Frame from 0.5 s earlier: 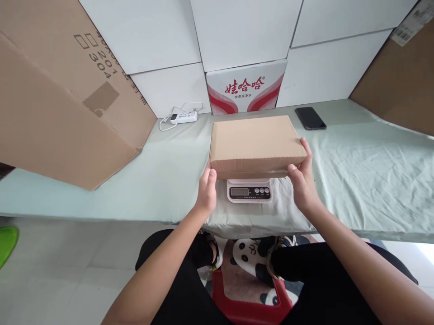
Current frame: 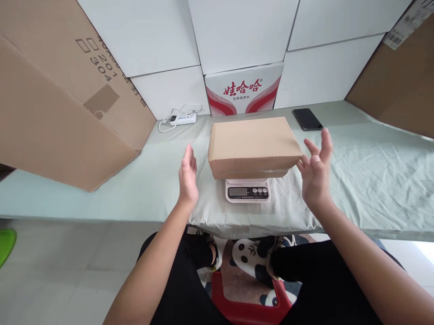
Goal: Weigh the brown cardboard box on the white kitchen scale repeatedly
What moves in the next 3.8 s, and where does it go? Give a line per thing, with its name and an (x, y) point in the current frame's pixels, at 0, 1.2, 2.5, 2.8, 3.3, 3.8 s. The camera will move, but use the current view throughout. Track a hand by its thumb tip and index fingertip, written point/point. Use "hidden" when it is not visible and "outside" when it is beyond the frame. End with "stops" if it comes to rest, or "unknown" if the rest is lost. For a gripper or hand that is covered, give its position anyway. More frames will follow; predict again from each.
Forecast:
small brown cardboard box: (254, 148) (249, 128) (256, 144) (253, 146) stops
left hand: (184, 158)/(194, 143) (207, 130)/(220, 127) (219, 159)/(219, 143) (210, 161)/(218, 148) (209, 158)/(219, 148) (176, 152)/(192, 138)
right hand: (307, 155)/(321, 130) (281, 124)/(287, 113) (287, 164)/(300, 135) (287, 163)/(295, 136) (287, 162)/(293, 137) unknown

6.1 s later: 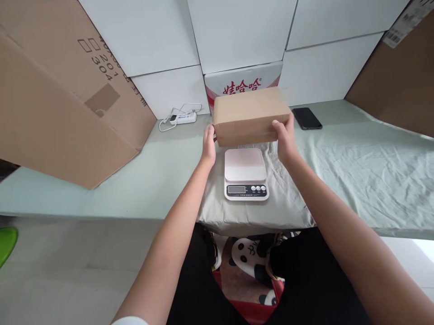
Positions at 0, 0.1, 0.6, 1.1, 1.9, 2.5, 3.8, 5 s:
small brown cardboard box: (251, 116) (256, 113) (257, 144) (256, 147) (254, 146) (255, 147) (255, 147) (246, 125)
left hand: (209, 123)/(218, 125) (209, 123)/(218, 125) (207, 153)/(213, 156) (208, 157)/(213, 158) (208, 158)/(212, 158) (177, 151)/(187, 148) (206, 156)/(217, 142) (211, 126)/(222, 128)
right hand: (271, 123)/(278, 105) (278, 126)/(288, 101) (277, 169)/(291, 139) (276, 170)/(290, 142) (276, 167)/(285, 146) (311, 151)/(319, 137) (304, 144)/(291, 137) (275, 122)/(274, 112)

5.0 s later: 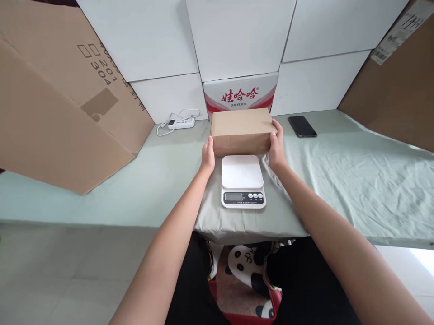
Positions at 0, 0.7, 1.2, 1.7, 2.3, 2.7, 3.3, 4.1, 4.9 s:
small brown cardboard box: (243, 132) (242, 135) (242, 135) (242, 135) (242, 135) (243, 134) (250, 148) (250, 154) (250, 154)
left hand: (208, 133)/(219, 134) (181, 136)/(190, 133) (207, 135)/(221, 138) (204, 137)/(211, 134) (209, 136)/(221, 137) (210, 136)/(221, 136) (203, 166)/(216, 150) (204, 171)/(215, 156) (192, 164)/(198, 149)
right hand: (272, 130)/(270, 120) (310, 129)/(308, 123) (270, 136)/(269, 127) (274, 136)/(275, 126) (270, 142)/(272, 129) (267, 141)/(272, 124) (277, 170)/(295, 140) (279, 173)/(293, 147) (296, 166)/(301, 146)

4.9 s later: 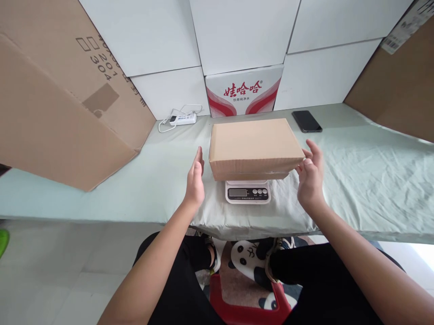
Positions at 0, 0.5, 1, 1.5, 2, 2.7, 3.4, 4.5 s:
left hand: (196, 159)/(202, 145) (198, 159)/(203, 145) (199, 160)/(205, 145) (200, 160)/(210, 146) (202, 161)/(214, 147) (204, 162)/(218, 150) (205, 162)/(221, 151) (206, 162)/(223, 153)

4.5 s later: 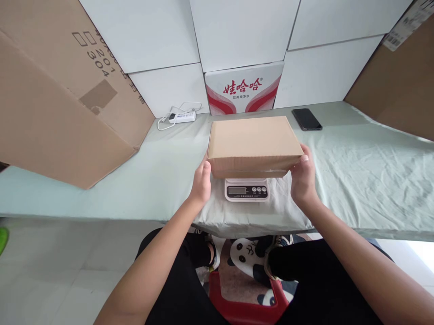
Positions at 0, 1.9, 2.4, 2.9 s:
small brown cardboard box: (255, 147) (248, 128) (248, 128) (254, 120)

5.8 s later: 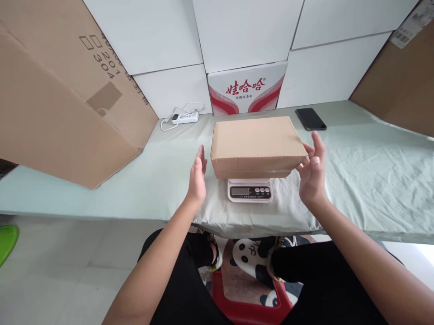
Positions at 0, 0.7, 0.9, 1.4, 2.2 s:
right hand: (311, 155)/(311, 132) (314, 152)/(307, 135) (313, 151)/(307, 134) (314, 150)/(305, 135) (313, 149)/(300, 136)

